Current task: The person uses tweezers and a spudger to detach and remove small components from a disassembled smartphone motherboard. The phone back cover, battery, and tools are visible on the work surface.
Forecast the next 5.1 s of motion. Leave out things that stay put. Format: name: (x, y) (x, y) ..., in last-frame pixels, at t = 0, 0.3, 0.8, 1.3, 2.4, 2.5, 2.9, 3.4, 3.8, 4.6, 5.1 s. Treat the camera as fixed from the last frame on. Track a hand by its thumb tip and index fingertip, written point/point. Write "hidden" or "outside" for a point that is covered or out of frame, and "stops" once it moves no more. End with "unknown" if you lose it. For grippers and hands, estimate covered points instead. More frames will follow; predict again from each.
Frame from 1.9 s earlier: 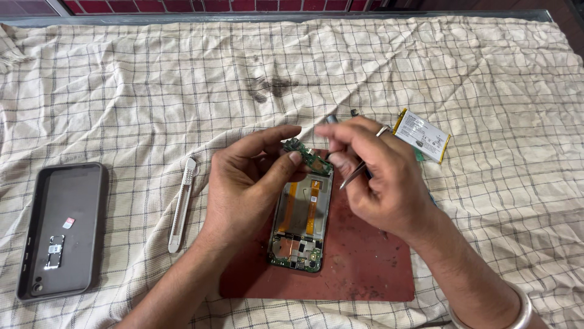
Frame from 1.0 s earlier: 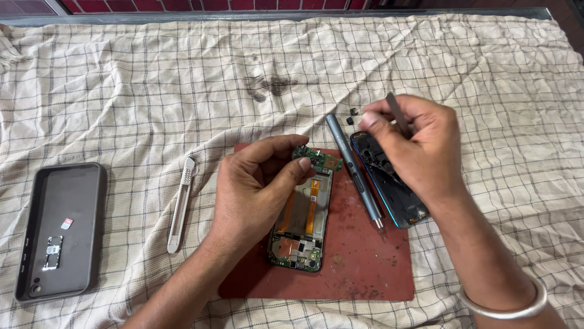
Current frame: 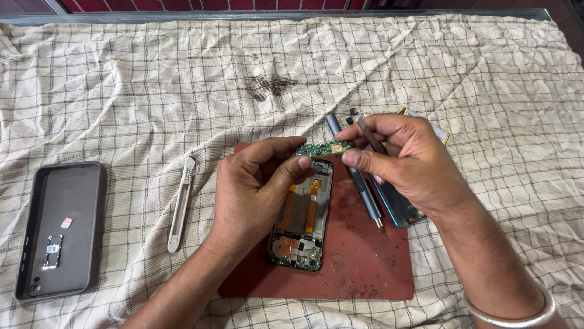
small green circuit board: (324, 149) (360, 140) (391, 151) (377, 152) stops
curved metal tweezers: (373, 140) (400, 117) (412, 124) (405, 127) (349, 177) (353, 184) (347, 187) (347, 186) (348, 187) (350, 184) (346, 187)
opened phone chassis with orange flex cables: (301, 215) (301, 215) (301, 215) (301, 215) (288, 222) stops
left hand: (303, 163)/(303, 146) (304, 161)/(303, 143) (270, 135)/(270, 118) (292, 163)/(273, 142) (313, 241)/(284, 180) (313, 245)/(286, 178) (312, 241)/(285, 180) (311, 238)/(286, 179) (307, 236)/(284, 182) (308, 235)/(285, 181) (308, 235)/(283, 186)
right hand: (349, 158)/(343, 142) (381, 136)/(372, 123) (393, 132)/(390, 127) (383, 129)/(375, 122) (352, 180)/(348, 165) (349, 187)/(337, 174) (336, 184)/(334, 177) (334, 181)/(334, 177) (335, 181)/(335, 176) (336, 179)/(334, 176) (333, 184)/(331, 179)

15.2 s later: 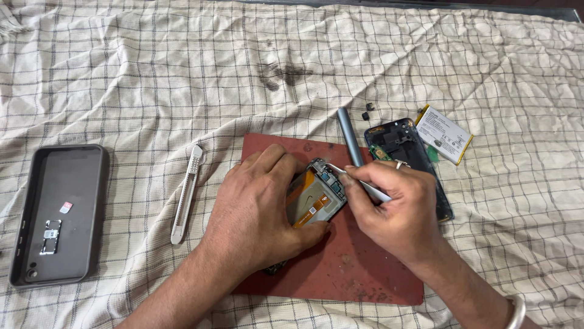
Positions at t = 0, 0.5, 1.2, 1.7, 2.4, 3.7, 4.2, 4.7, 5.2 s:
curved metal tweezers: (360, 183) (361, 181) (362, 186) (365, 184) (360, 184) (373, 196) stops
right hand: (347, 180)/(347, 174) (349, 178)/(349, 174) (346, 180)/(346, 178) (349, 176)/(349, 176) (346, 180)/(345, 177) (361, 192)/(358, 182) stops

